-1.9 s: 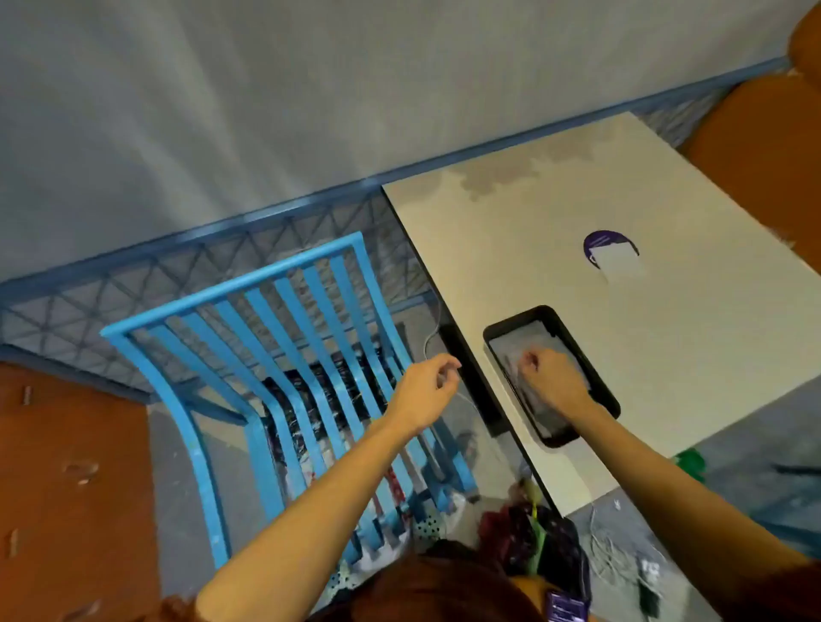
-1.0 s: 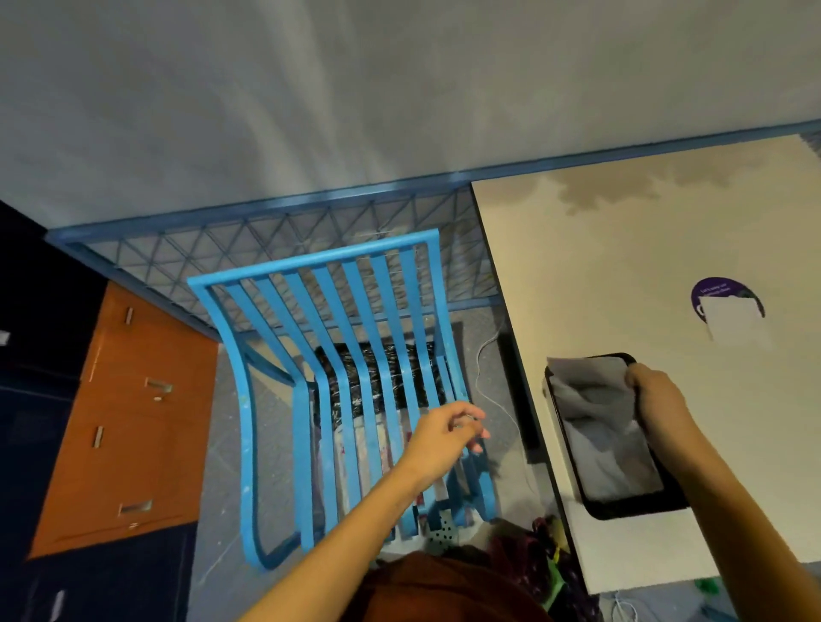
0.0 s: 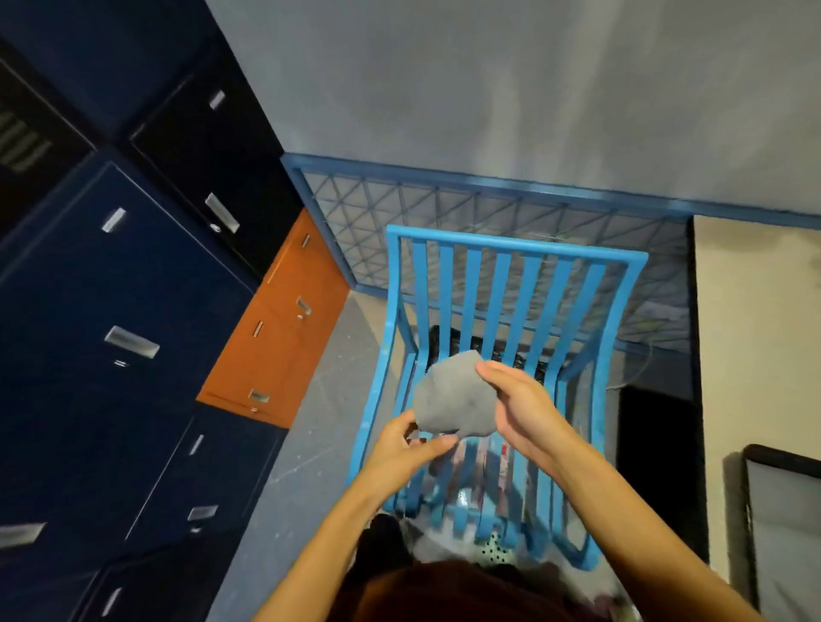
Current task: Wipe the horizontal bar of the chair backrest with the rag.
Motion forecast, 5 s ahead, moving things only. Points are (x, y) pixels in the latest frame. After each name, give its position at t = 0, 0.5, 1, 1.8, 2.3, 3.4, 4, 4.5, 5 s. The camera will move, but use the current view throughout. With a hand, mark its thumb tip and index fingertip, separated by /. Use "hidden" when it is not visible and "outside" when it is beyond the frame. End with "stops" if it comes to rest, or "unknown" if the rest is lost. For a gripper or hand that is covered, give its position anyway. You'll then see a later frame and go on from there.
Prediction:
gray rag: (455, 396) (322, 339) (299, 364) (398, 402) (378, 485) (352, 460) (351, 461) (349, 462) (354, 458)
left hand: (456, 439)/(448, 415) (314, 342)/(314, 344) (284, 339)/(290, 327) (376, 401)/(377, 401) (340, 462)/(349, 460) (333, 470)/(334, 457) (329, 462)/(338, 453) (325, 465)/(330, 456) (328, 465)/(332, 455)
right hand: (475, 364)/(457, 372) (335, 353)/(338, 354) (311, 376)/(321, 372) (421, 394)/(410, 407) (384, 479)/(381, 460) (359, 485)/(346, 461) (355, 490)/(345, 469) (349, 494)/(342, 471) (355, 478)/(346, 457)

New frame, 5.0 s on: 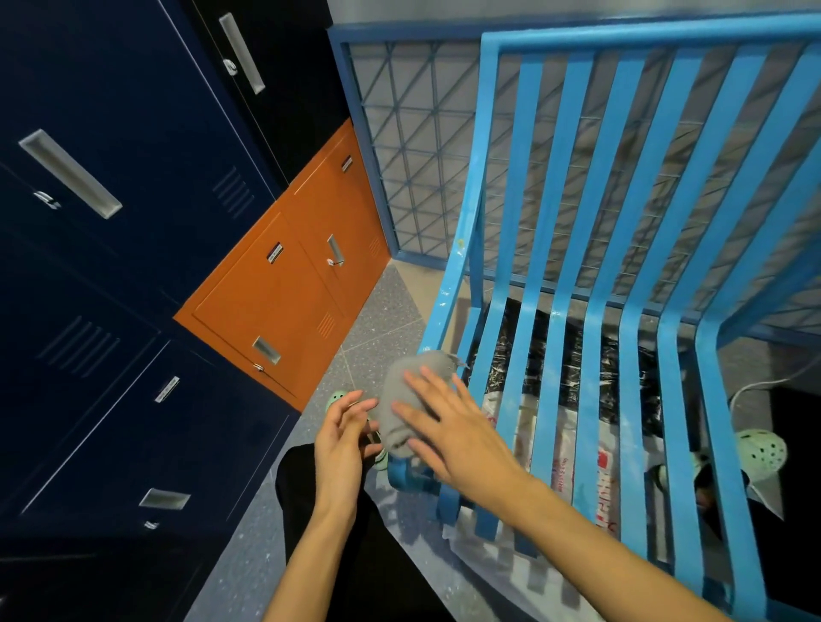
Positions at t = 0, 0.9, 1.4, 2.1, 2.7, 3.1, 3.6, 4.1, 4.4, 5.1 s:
gray rag: (410, 398) (423, 378) (431, 344) (411, 417) (417, 379) (416, 395) (407, 409) (443, 311) (476, 317) (441, 316)
left hand: (362, 408)/(369, 393) (372, 414)/(389, 402) (375, 407)/(396, 397) (368, 419)/(382, 408) (366, 408)/(383, 398) (369, 410)/(389, 402) (359, 413)/(374, 398) (416, 363)/(424, 351) (406, 329)/(415, 323) (376, 332)/(398, 324)
right hand: (410, 435)/(395, 397) (394, 429)/(381, 399) (419, 381)/(408, 352) (401, 493)/(379, 462) (408, 417)/(401, 382) (420, 433)/(394, 403) (412, 470)/(377, 440) (451, 324)/(434, 314) (493, 307)/(481, 315) (440, 335)/(426, 316)

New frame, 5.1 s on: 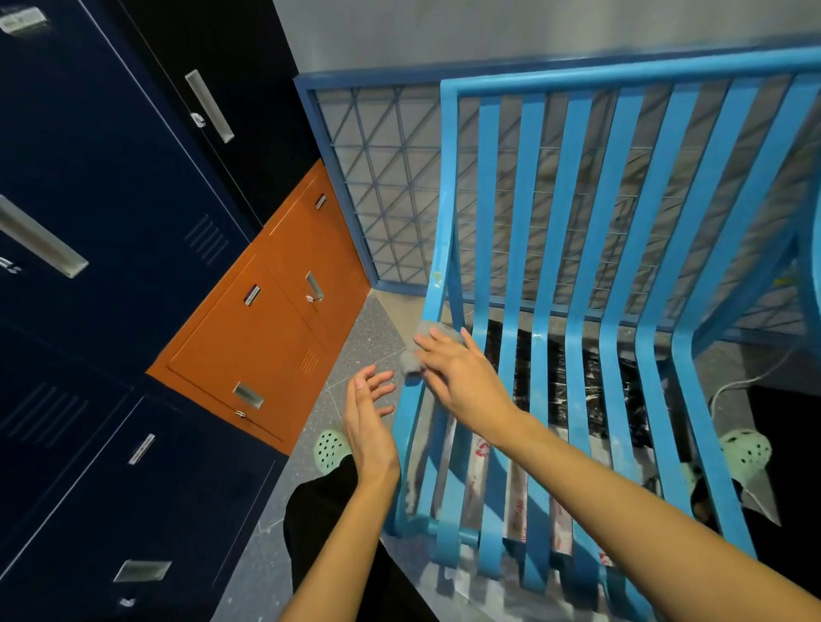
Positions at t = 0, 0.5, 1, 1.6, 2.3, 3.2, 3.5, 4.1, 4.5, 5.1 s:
gray rag: (423, 351) (400, 388) (402, 385) (401, 378) (397, 462) (403, 472) (395, 448) (425, 332) (433, 324) (427, 297)
left hand: (359, 375)/(380, 364) (355, 379)/(387, 376) (361, 382)/(378, 372) (387, 400)/(402, 406) (384, 438)/(398, 435) (358, 424)/(373, 424) (357, 403)/(377, 406) (401, 316)/(427, 325) (389, 295)/(419, 298) (411, 294)/(402, 288)
right hand: (424, 372)/(408, 353) (408, 412)/(391, 392) (411, 418)/(392, 387) (407, 396)/(395, 380) (394, 506)/(371, 481) (377, 527)/(383, 523) (366, 505)/(376, 499) (411, 357)/(407, 347) (420, 342)/(412, 320) (429, 300)/(421, 284)

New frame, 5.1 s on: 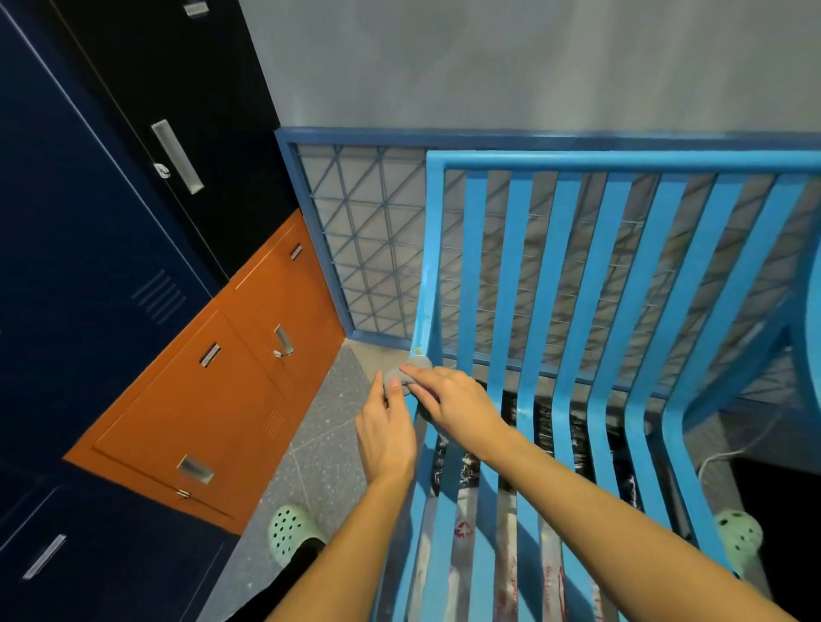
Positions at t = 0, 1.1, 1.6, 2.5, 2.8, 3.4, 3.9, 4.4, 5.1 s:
gray rag: (407, 377) (459, 352) (451, 364) (418, 366) (422, 320) (428, 292) (425, 294) (426, 305) (428, 259)
left hand: (389, 377)/(378, 365) (391, 381)/(412, 407) (391, 374)/(415, 389) (426, 396)/(412, 373) (427, 365)/(411, 360) (433, 347)/(413, 309) (429, 344)/(416, 310) (430, 355)/(422, 341) (415, 329)/(400, 312)
right hand: (409, 382)/(400, 361) (465, 336)/(455, 322) (444, 341)/(438, 347) (418, 375)/(405, 359) (420, 321)/(415, 319) (440, 304)/(417, 289) (432, 315)/(409, 287) (427, 314)/(419, 293) (425, 267)/(418, 250)

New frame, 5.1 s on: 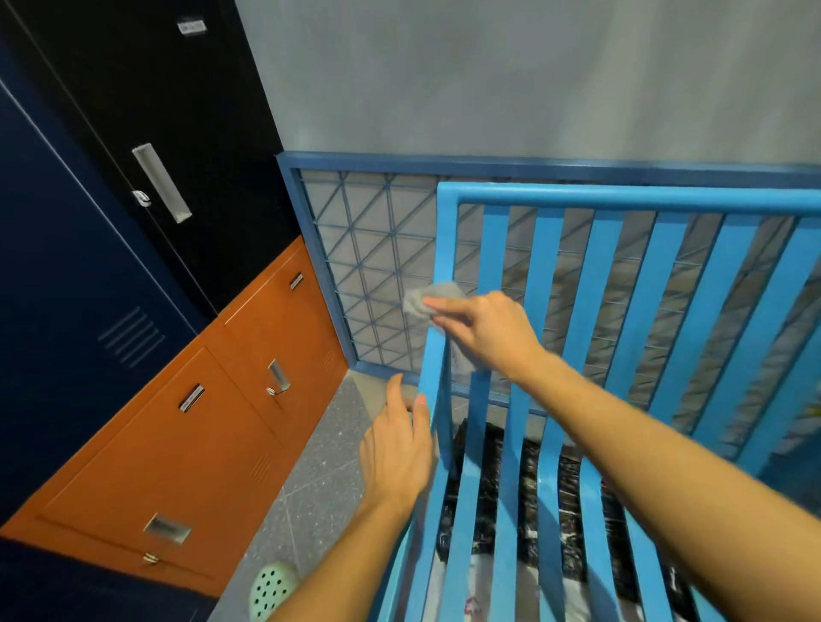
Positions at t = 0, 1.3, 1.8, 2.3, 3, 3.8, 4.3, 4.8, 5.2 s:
gray rag: (436, 307) (430, 330) (427, 492) (430, 424) (442, 224) (448, 189) (501, 212) (558, 228) (502, 205)
left hand: (418, 391)/(401, 367) (406, 394)/(410, 421) (399, 386)/(404, 391) (400, 386)/(409, 393) (398, 247)/(416, 251) (426, 168)/(443, 188) (493, 188)/(477, 170) (475, 226)/(474, 176) (467, 214)/(477, 177)
right hand: (432, 316)/(424, 294) (423, 339)/(416, 324) (414, 467)/(402, 475) (412, 415)/(401, 395) (439, 232)/(420, 217) (450, 187)/(447, 175) (501, 181)/(507, 182) (561, 182)/(568, 194) (481, 167)/(490, 186)

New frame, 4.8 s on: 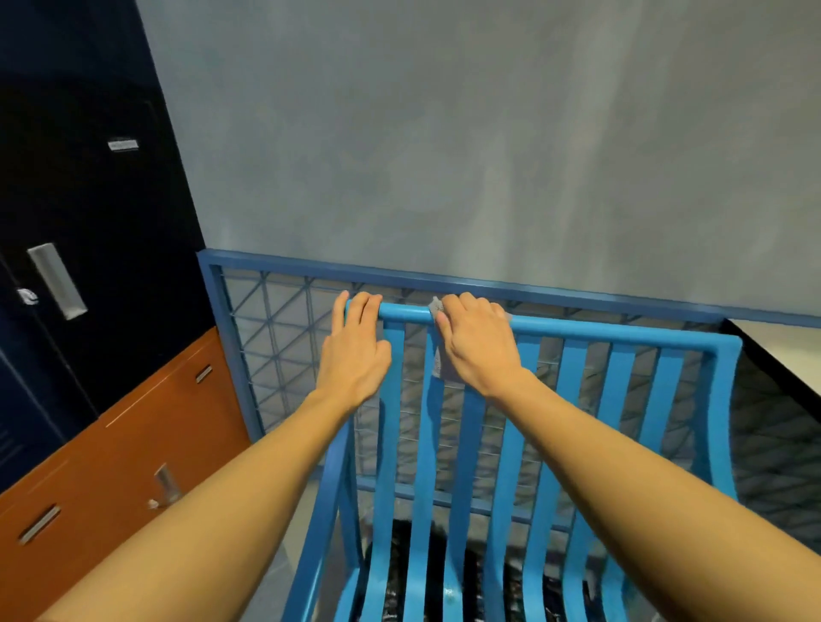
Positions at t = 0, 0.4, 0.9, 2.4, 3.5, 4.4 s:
gray rag: (444, 344) (399, 321) (387, 331) (539, 348) (414, 320) (544, 353)
left hand: (374, 340)/(374, 296) (365, 332)/(377, 298) (374, 348)/(379, 310) (376, 349)/(371, 296) (380, 347)/(373, 299) (509, 363)/(514, 299)
right hand: (442, 308)/(451, 315) (379, 290)/(390, 304) (388, 299)/(394, 305) (531, 301)/(547, 325) (387, 301)/(393, 299) (545, 310)/(550, 319)

